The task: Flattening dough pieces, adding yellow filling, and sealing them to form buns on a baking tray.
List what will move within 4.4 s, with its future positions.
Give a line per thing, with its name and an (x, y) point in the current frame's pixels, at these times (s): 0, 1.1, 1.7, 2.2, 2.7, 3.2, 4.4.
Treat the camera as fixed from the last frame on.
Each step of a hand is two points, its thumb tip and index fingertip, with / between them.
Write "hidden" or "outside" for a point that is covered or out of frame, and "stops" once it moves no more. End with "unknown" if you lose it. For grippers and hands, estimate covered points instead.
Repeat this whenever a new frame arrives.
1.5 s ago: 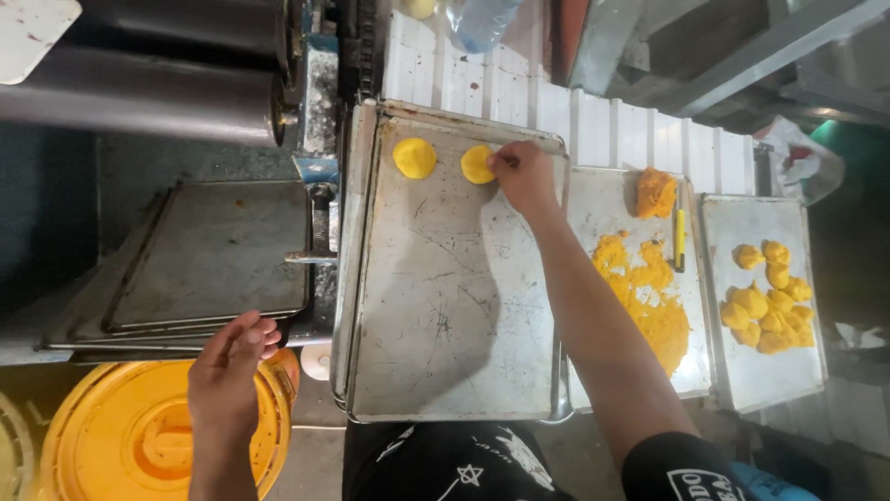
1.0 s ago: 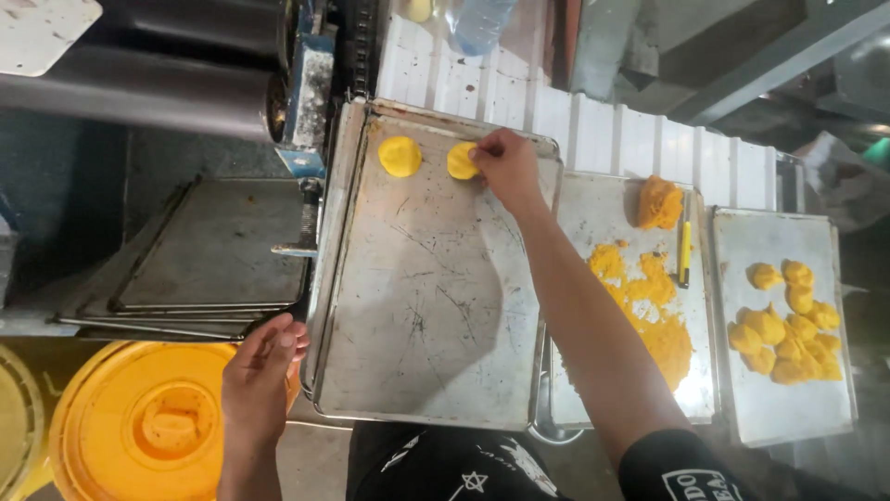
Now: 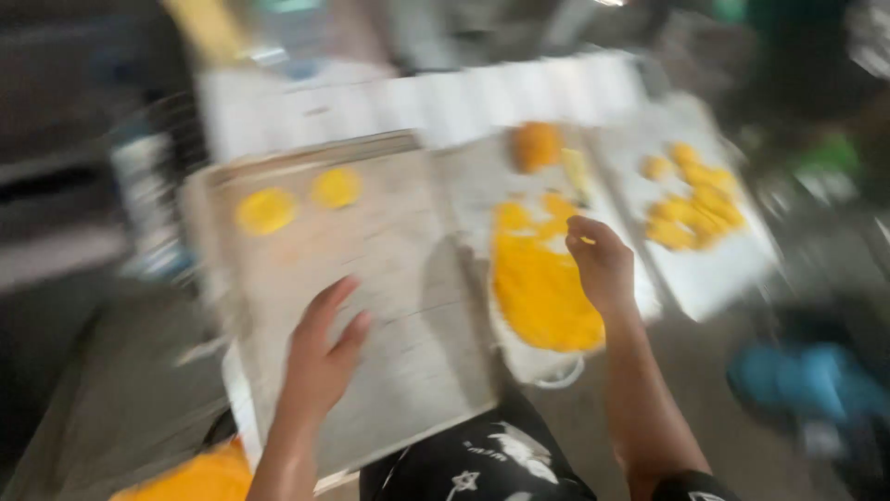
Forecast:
yellow dough piece: (656, 167) (610, 232) (574, 302) (512, 332) (509, 325) (495, 333) (454, 286)
left hand: (369, 319)/(353, 282) (653, 226)/(644, 236) (579, 312)/(596, 293) (518, 334)/(503, 318) (514, 327)/(501, 315) (499, 334)/(478, 317) (447, 287)/(448, 271)
right hand: (573, 239)/(576, 223) (656, 245)/(651, 222) (537, 183)/(550, 153) (528, 165)/(524, 154) (540, 166)/(543, 150) (539, 151)/(533, 138) (487, 298)/(487, 281)

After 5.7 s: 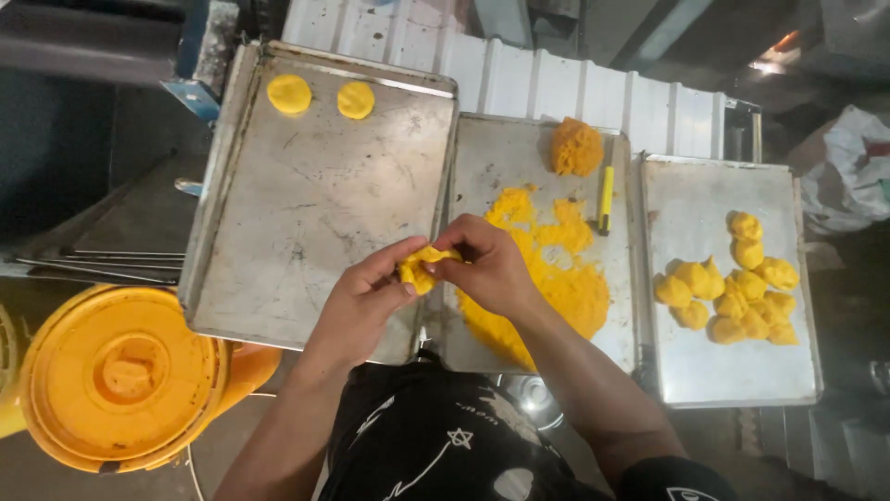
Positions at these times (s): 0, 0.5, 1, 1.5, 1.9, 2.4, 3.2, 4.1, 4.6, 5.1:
yellow dough piece: (424, 267) (316, 277) (341, 266) (349, 270) (341, 276) (351, 275) (408, 294) (444, 119) (460, 123) (444, 123)
left hand: (412, 284)/(422, 244) (300, 309)/(314, 252) (340, 278)/(342, 262) (349, 266)/(347, 245) (341, 320)/(349, 280) (345, 321)/(360, 278) (401, 291)/(403, 267) (281, 256)/(287, 236) (279, 254)/(288, 235) (286, 264)/(293, 244)
right hand: (434, 271)/(437, 248) (336, 307)/(337, 251) (357, 278)/(352, 265) (385, 270)/(382, 259) (397, 265)/(398, 252) (396, 266)/(394, 257) (421, 298)/(417, 276) (459, 119)/(471, 108) (472, 121)/(480, 112) (419, 162)/(447, 116)

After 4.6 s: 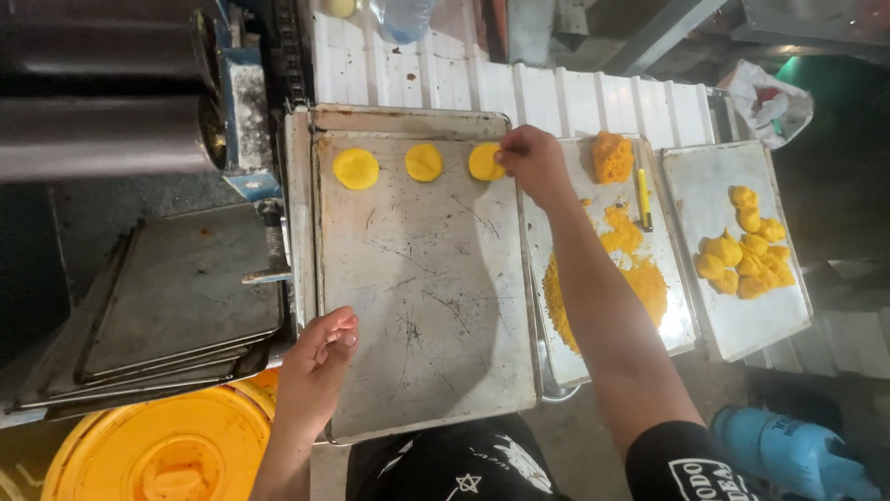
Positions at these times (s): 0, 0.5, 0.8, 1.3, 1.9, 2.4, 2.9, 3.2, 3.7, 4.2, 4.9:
yellow dough piece: (487, 161) (476, 166) (502, 175) stops
yellow dough piece: (744, 198) (744, 198) (744, 198) (742, 228) (721, 295) (622, 327) (573, 354) (561, 351) (613, 299) (572, 311) (467, 334)
left hand: (351, 338)/(350, 314) (362, 347)/(360, 323) (374, 344)/(371, 320) (598, 347)/(588, 324) (735, 291)/(718, 296) (637, 346)/(649, 329) (582, 360)/(569, 341) (572, 354)/(558, 337) (617, 311)/(604, 287) (578, 321)/(567, 292) (467, 340)/(471, 313)
right hand: (497, 157)/(501, 147) (452, 206)/(472, 157) (579, 169)/(570, 146) (757, 226)/(778, 219) (765, 322)/(767, 293) (644, 270)/(644, 247) (590, 192)/(589, 190) (616, 186)/(611, 183) (689, 265)/(682, 250) (608, 328)/(607, 313) (478, 331)/(478, 316)

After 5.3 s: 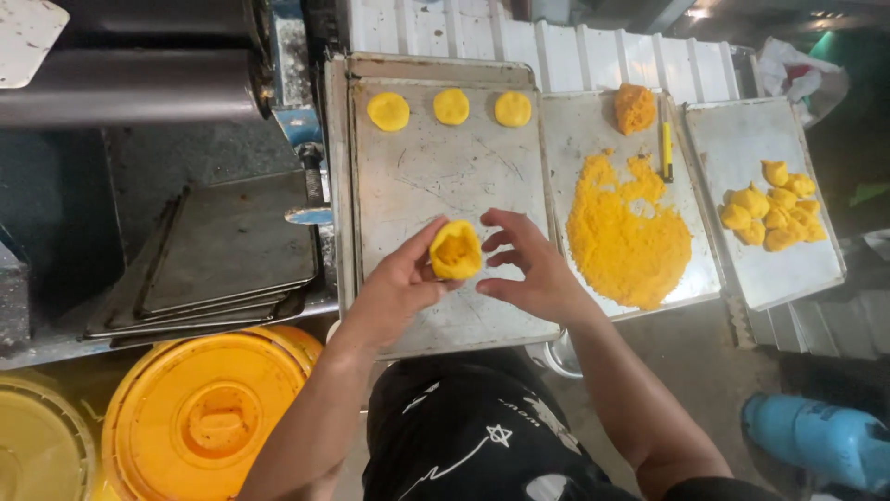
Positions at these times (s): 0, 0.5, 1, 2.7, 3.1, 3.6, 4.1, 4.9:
yellow dough piece: (455, 250) (455, 275) (449, 268) (398, 185) (373, 155) (390, 151) (394, 148) (371, 175)
yellow dough piece: (777, 239) (777, 239) (777, 239) (777, 239) (777, 239) (777, 239) (777, 239) (818, 295)
left hand: (444, 284)/(445, 218) (448, 287)/(458, 270) (445, 266)/(450, 241) (380, 182)/(382, 184) (366, 153)/(364, 144) (381, 145)/(374, 132) (374, 151)/(381, 142) (660, 347)/(652, 329)
right hand: (483, 287)/(485, 216) (465, 284)/(466, 270) (458, 272)/(457, 267) (602, 300)/(604, 295) (629, 337)/(623, 330) (620, 342)/(615, 337) (623, 339)/(622, 334) (800, 291)/(803, 291)

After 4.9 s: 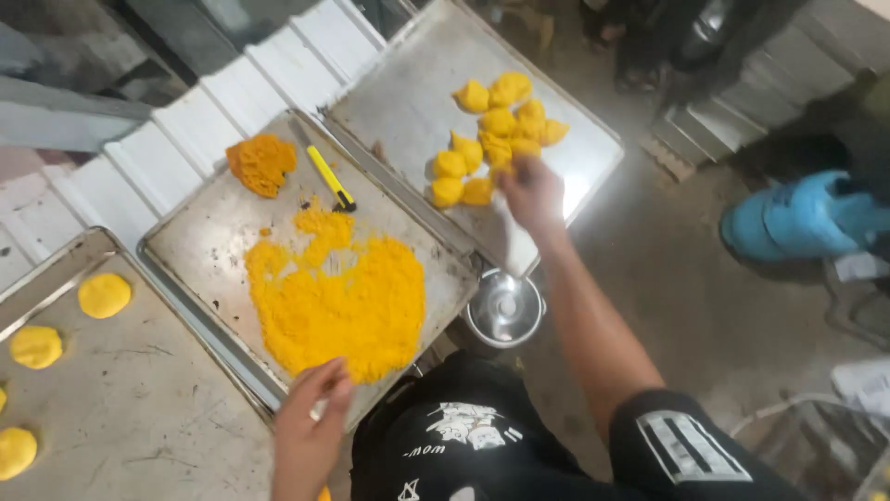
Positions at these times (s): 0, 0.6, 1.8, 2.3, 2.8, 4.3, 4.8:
yellow dough piece: (503, 170) (381, 292) (236, 410) (234, 420) (226, 444) (94, 468) (115, 460)
left hand: (342, 376)/(336, 357) (352, 284)/(355, 278) (214, 426)/(221, 402) (208, 436)/(219, 413) (196, 464)/(201, 438) (70, 485)/(80, 444) (114, 492)/(100, 442)
right hand: (498, 171)/(510, 163) (384, 286)/(375, 272) (268, 164)/(264, 155) (259, 181)/(254, 161) (268, 158)/(265, 143) (96, 463)/(71, 436) (138, 450)/(138, 429)

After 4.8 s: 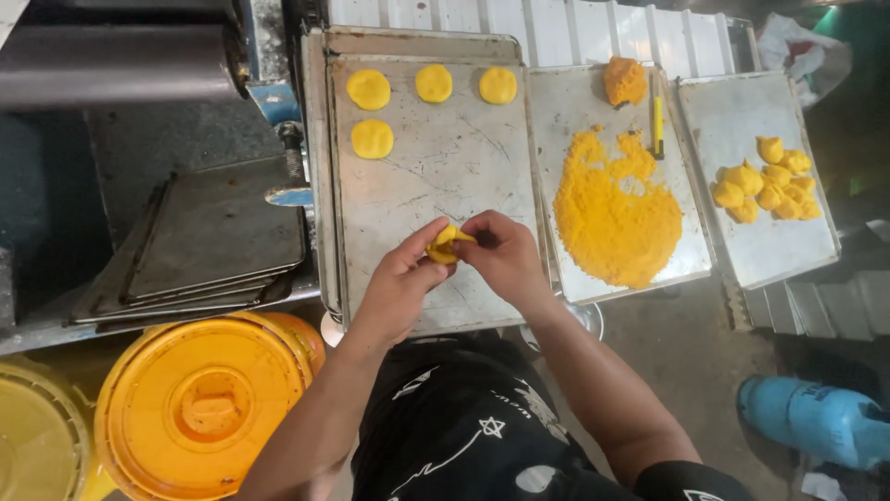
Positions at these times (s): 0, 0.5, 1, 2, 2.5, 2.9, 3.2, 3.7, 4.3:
yellow dough piece: (446, 245) (455, 262) (455, 245) (451, 249) (451, 249) (468, 252) (466, 195) (445, 145) (445, 147)
left hand: (443, 269)/(448, 224) (445, 287)/(451, 241) (449, 260)/(451, 250) (461, 313)/(453, 258) (440, 268)/(438, 250) (455, 260)/(454, 248) (431, 222)/(423, 194) (389, 240)/(387, 222) (400, 245)/(398, 225)
right hand: (459, 250)/(465, 236) (463, 290)/(461, 242) (461, 262)/(459, 250) (483, 234)/(487, 227) (489, 233)/(492, 227) (485, 247)/(486, 230) (472, 196)/(474, 180) (458, 142)/(467, 130) (480, 140)/(486, 134)

